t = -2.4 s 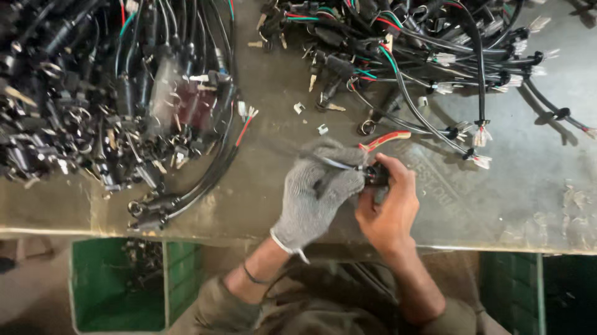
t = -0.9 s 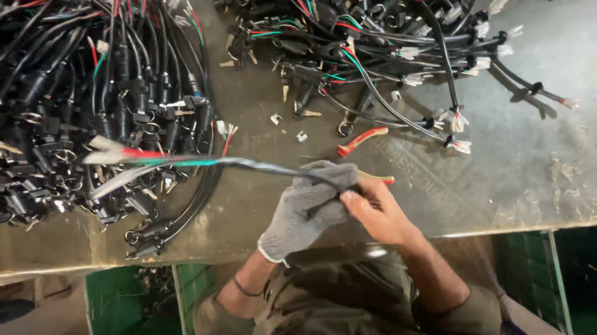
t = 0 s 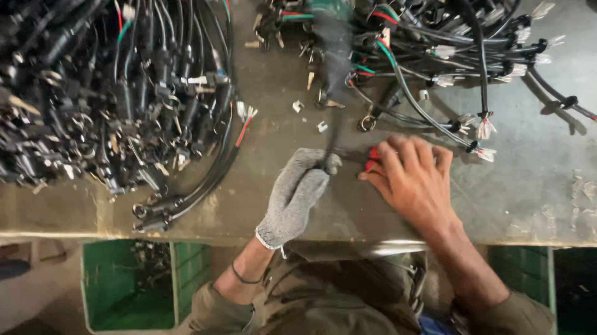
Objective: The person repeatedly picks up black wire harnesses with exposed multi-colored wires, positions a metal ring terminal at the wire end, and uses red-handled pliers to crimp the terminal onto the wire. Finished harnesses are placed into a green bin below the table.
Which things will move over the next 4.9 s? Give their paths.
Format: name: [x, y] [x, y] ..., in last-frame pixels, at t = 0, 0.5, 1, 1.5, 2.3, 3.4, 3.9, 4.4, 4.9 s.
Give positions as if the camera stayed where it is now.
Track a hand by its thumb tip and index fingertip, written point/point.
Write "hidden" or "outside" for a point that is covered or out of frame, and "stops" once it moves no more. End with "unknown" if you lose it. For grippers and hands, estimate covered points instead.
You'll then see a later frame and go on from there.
red-handled pliers: [372, 160] [382, 181] [378, 192] [374, 198] [357, 173] [386, 155] stops
black wire harness with key lock: [334, 121] [419, 136] [409, 133] [424, 132] [300, 189] hidden hidden hidden hidden
black wire harness with key lock: [410, 100] [410, 100] [410, 100] [410, 100] [410, 100] [335, 159] [300, 172] [453, 242] [278, 158]
left hand: [321, 175]/[331, 163] [368, 224]/[357, 161] [361, 222]/[351, 161] [338, 202]/[342, 170] [315, 189]/[307, 150] [346, 183]/[356, 155] [334, 193]/[348, 175] [413, 259]/[425, 241] [341, 179]/[342, 160]
right hand: [363, 176]/[384, 146] [368, 191]/[373, 171] [367, 191]/[376, 178] [370, 202]/[379, 190] [351, 188]/[368, 165] [346, 227]/[336, 215] [351, 204]/[355, 172] [579, 210]/[565, 201] [350, 195]/[354, 167]

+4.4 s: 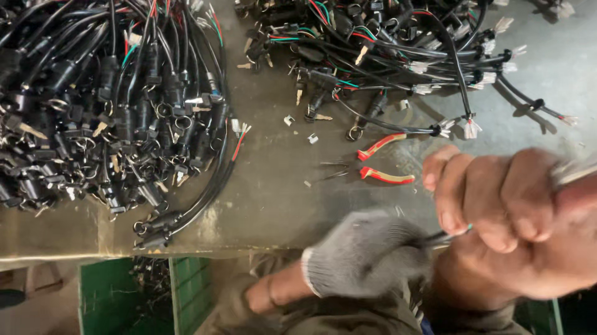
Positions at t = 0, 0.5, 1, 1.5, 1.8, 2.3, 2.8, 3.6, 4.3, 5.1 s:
red-handled pliers: [368, 165] [368, 165] [368, 165] [368, 165] [368, 165] [368, 165] [388, 194] [362, 201] [369, 215] [375, 163]
black wire harness with key lock: [438, 239] [272, 170] [262, 184] [281, 183] [284, 187] [302, 129] [398, 143] [382, 139] [397, 192] hidden
black wire harness with key lock: [366, 119] [366, 119] [366, 119] [366, 119] [366, 119] [366, 119] [366, 119] [366, 119] [366, 119] [353, 74]
left hand: [402, 257]/[412, 239] [331, 187]/[331, 168] [350, 204]/[327, 155] [349, 213]/[353, 187] [352, 233]/[361, 209] [317, 176]/[322, 152] [340, 206]/[353, 186] [344, 215]/[329, 171] [338, 242]/[351, 193] [295, 159]/[280, 120]
right hand: [534, 198]/[521, 191] [342, 202]/[345, 176] [362, 200]/[353, 179] [359, 203]/[353, 207] [358, 228]/[340, 212] [339, 209]/[352, 163] [366, 194]/[367, 173] [361, 206]/[364, 190] [350, 214]/[357, 195] [367, 79]/[366, 75]

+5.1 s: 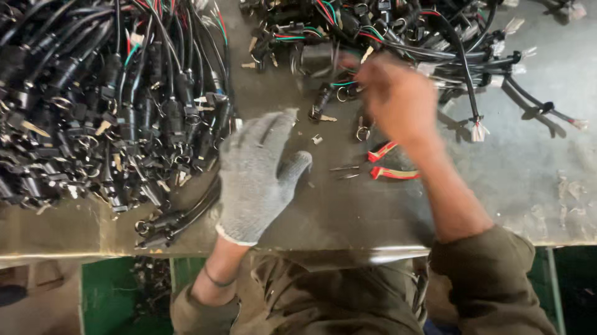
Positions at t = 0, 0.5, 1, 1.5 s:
black wire harness with key lock: [359, 74] [374, 170] [347, 158] [319, 167]
left hand: [299, 160]/[285, 120] [359, 194]/[359, 161] [365, 203]/[368, 176] [322, 188]/[334, 168]
right hand: [374, 79]/[373, 75] [406, 159]/[402, 144] [358, 217]/[356, 198] [352, 204]/[367, 204]

